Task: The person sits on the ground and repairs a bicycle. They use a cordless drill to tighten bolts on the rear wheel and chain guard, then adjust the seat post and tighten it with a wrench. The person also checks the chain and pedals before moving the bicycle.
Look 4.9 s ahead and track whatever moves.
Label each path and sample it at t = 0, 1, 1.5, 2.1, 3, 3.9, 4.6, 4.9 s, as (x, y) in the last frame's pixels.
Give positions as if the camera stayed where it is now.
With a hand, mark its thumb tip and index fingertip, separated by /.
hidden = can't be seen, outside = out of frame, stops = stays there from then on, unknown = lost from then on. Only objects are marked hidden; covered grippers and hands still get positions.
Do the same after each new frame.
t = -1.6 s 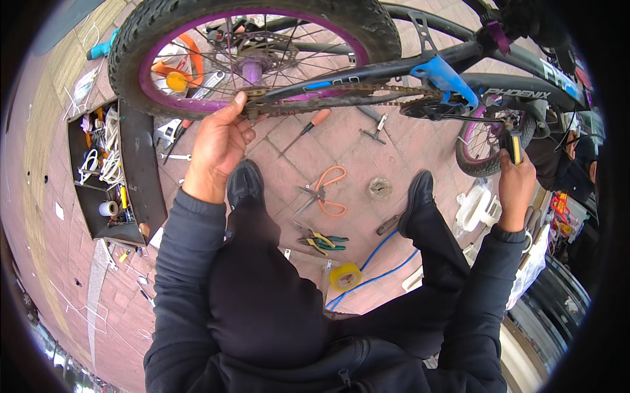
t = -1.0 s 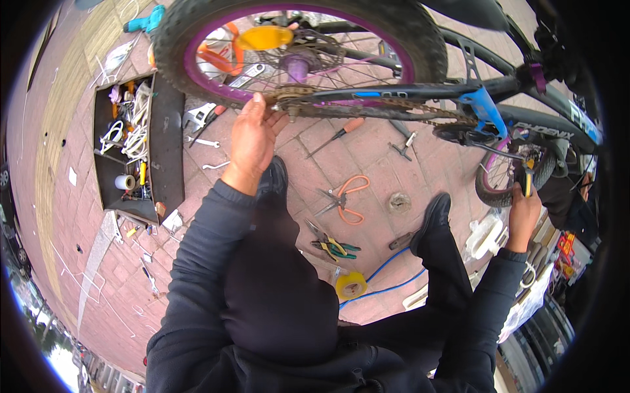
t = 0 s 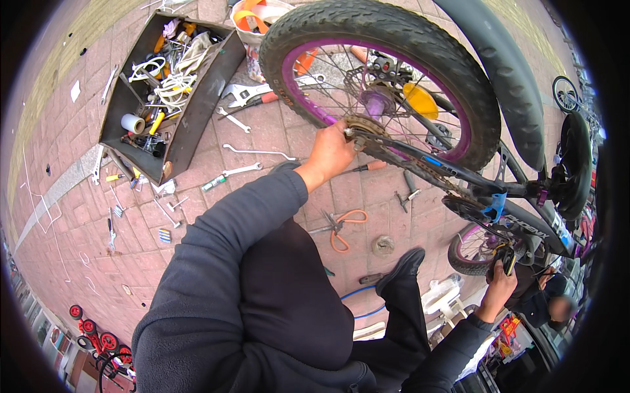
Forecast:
black bicycle with purple rims: (463, 171) (461, 173) (475, 180) (467, 175) (465, 180) stops
left hand: (361, 142)/(358, 127) (345, 139)/(350, 129) (344, 119)/(362, 124) (351, 115)/(363, 127) (350, 121)/(364, 131) stops
right hand: (500, 259)/(497, 264) (499, 260)/(495, 265) (497, 261)/(493, 265) (493, 261)/(491, 265) (481, 258)/(485, 256) (445, 242)/(448, 241) (428, 235)/(433, 234) (417, 231)/(421, 229)

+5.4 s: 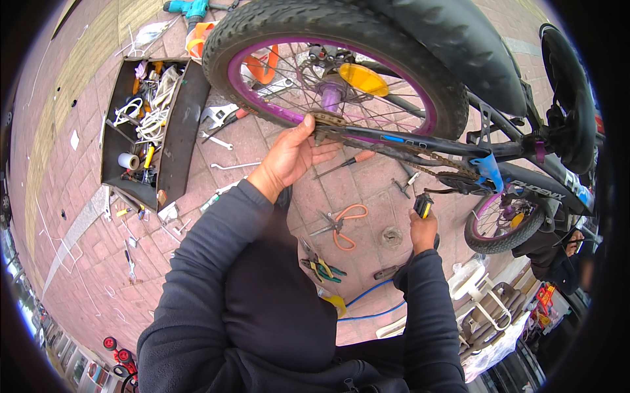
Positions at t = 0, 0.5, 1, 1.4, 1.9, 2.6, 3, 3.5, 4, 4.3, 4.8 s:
black bicycle with purple rims: (461, 149) (462, 149) (466, 154) (469, 149) (358, 126) (370, 81) (400, 90) (395, 91) (397, 101) (393, 105) (436, 112)
left hand: (306, 113)/(334, 121) (302, 118)/(316, 123) (313, 133)/(318, 120) (316, 133)/(321, 123) (296, 116)/(300, 108) (286, 103)/(292, 96) (283, 97)/(292, 97) (288, 104)/(293, 102) (292, 118)/(306, 109) (281, 110)/(295, 106) (295, 125)/(302, 114)
right hand: (412, 212)/(415, 210) (415, 211)/(417, 211) (418, 214)/(422, 212) (426, 215)/(430, 215) (411, 206)/(417, 208) (405, 204)/(405, 207) (409, 205)/(407, 208) (412, 210)/(411, 211) (412, 207)/(411, 207) (418, 205)/(422, 204) (382, 170)/(381, 158)

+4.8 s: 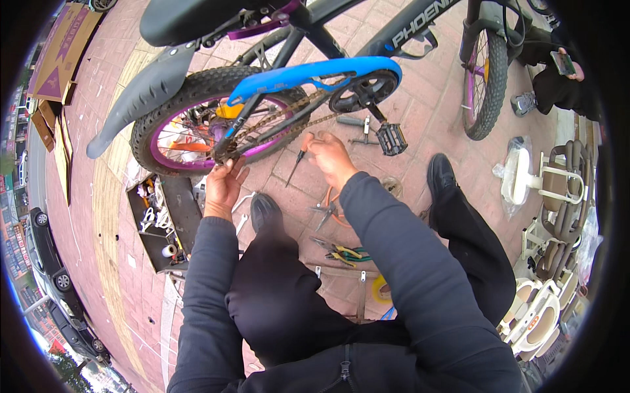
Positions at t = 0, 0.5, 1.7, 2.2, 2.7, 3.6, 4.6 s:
black bicycle with purple rims: (320, 64) (335, 56) (380, 35) (376, 34) outside (265, 36) (286, 2)
left hand: (228, 163)/(231, 152) (237, 161)/(236, 151) (185, 193)/(173, 174) (188, 190)/(156, 170) (213, 178)/(192, 162) (230, 190)/(221, 185) (262, 199)/(254, 188)
right hand: (310, 143)/(311, 134) (320, 141)/(317, 136) (209, 87)/(197, 9) (262, 103)/(240, 17) (307, 46)/outside outside (393, 236)/(392, 198)

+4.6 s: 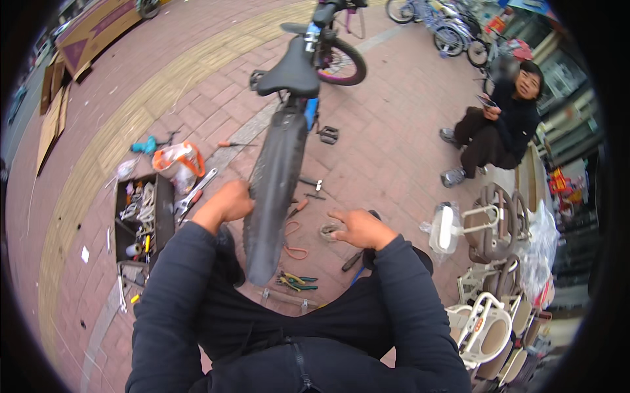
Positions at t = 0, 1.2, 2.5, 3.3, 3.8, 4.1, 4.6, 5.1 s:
left hand: (253, 201)/(246, 197) (252, 204)/(237, 194) (245, 200)/(234, 191) (241, 201)/(240, 187) (253, 197)/(258, 168) (240, 189)/(249, 165) (255, 172)/(249, 181) (240, 161)/(247, 170)
right hand: (335, 236)/(335, 215) (302, 245)/(305, 239) (301, 247)/(305, 240) (303, 247)/(305, 239) (302, 248)/(304, 241) (304, 246)/(304, 240) stops

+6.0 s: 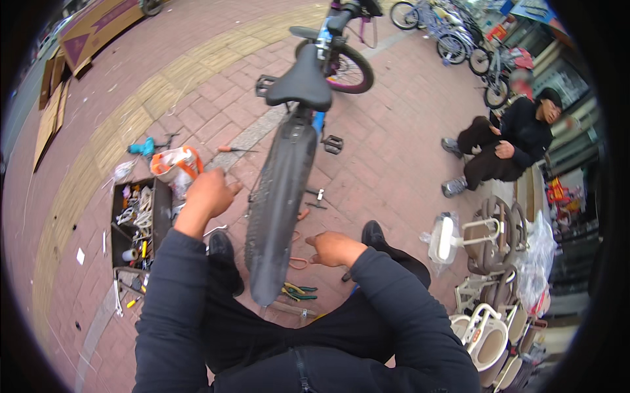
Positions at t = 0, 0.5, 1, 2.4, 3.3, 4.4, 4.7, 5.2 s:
white bag with orange handles: (177, 166) (177, 166) (177, 166) (191, 211) (181, 209) (187, 204) stops
left hand: (239, 184)/(220, 182) (229, 183)/(215, 175) (219, 178)/(210, 187) (196, 231)/(185, 223) (164, 202)/(152, 199) (247, 212)/(242, 203) (249, 210)/(243, 203) (262, 124)/(264, 85)
right hand: (313, 259)/(310, 242) (368, 199)/(391, 174) (436, 234)/(454, 200) (353, 244)/(350, 238) (343, 248)/(344, 228) (322, 252)/(323, 232) (320, 249)/(321, 231) (314, 120)/(323, 117)

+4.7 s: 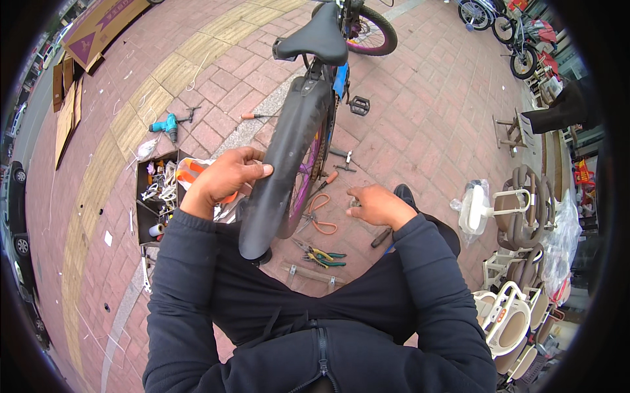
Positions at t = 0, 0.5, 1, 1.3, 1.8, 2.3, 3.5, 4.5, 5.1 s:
black bicycle with purple rims: (323, 77) (323, 77) (324, 80) (324, 78) (328, 76) (325, 73) (322, 76) (317, 76) (305, 79)
left hand: (271, 169)/(266, 164) (280, 82)/(279, 44) (288, 47)/(311, 30) (281, 46)/(311, 29) (277, 37)/(310, 19) (287, 40)/(315, 22) (283, 37)/(316, 20) (282, 45)/(313, 24) (298, 41)/(305, 12)
right hand: (348, 212)/(349, 192) (335, 77)/(345, 75) (310, 70)/(315, 70) (331, 63)/(324, 55) (330, 59)/(327, 55) (335, 62)/(336, 63) (304, 60)/(313, 52) (333, 41)/(314, 45) (332, 30)/(309, 44)

